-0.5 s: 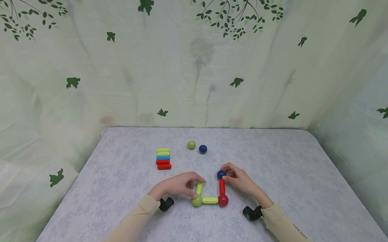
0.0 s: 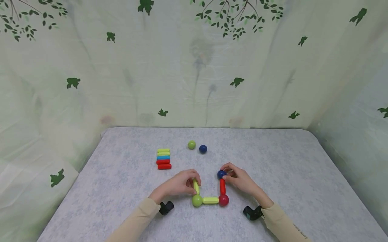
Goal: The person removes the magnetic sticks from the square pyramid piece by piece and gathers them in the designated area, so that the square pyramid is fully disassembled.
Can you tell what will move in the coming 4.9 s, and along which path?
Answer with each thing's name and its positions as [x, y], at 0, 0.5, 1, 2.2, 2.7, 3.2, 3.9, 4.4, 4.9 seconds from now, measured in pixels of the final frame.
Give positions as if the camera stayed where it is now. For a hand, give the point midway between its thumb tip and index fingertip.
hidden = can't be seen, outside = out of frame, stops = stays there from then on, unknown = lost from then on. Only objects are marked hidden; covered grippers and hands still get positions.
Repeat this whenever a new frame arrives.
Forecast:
yellow-green magnetic stick: [196, 187] [182, 176] [164, 172] stops
green magnetic ball: [197, 200] [197, 200] [197, 200] [197, 200] [196, 199] [195, 180] [194, 155] [196, 153] [197, 154]
left hand: [192, 189] [179, 176] [160, 172] [193, 201] [196, 203] [194, 181] [191, 155] [192, 153] [200, 182]

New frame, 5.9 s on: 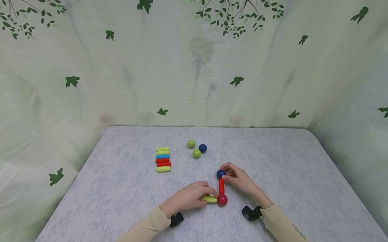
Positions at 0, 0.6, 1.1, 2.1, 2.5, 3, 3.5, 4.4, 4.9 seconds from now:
yellow-green magnetic stick: [209, 199] [182, 180] [164, 175] stops
red magnetic ball: [222, 200] [222, 200] [222, 200] [208, 194] [202, 187] [200, 182] [192, 159] [194, 155] [194, 155]
red magnetic stick: [221, 186] [221, 186] [221, 186] [217, 185] [214, 184] stops
dark blue magnetic ball: [221, 174] [221, 174] [221, 175] [226, 177] [226, 180] stops
left hand: [206, 200] [179, 181] [160, 175] [193, 185] [203, 188] [201, 184] [189, 160] [199, 168] [209, 185]
right hand: [216, 173] [215, 173] [215, 173] [218, 175] [218, 179] stops

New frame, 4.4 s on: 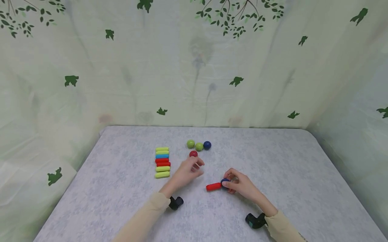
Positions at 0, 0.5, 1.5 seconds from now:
red magnetic stick: [213, 187] [213, 185] [169, 180]
dark blue magnetic ball: [225, 183] [225, 183] [217, 174]
left hand: [198, 168] [209, 185] [166, 181]
right hand: [217, 180] [217, 180] [210, 171]

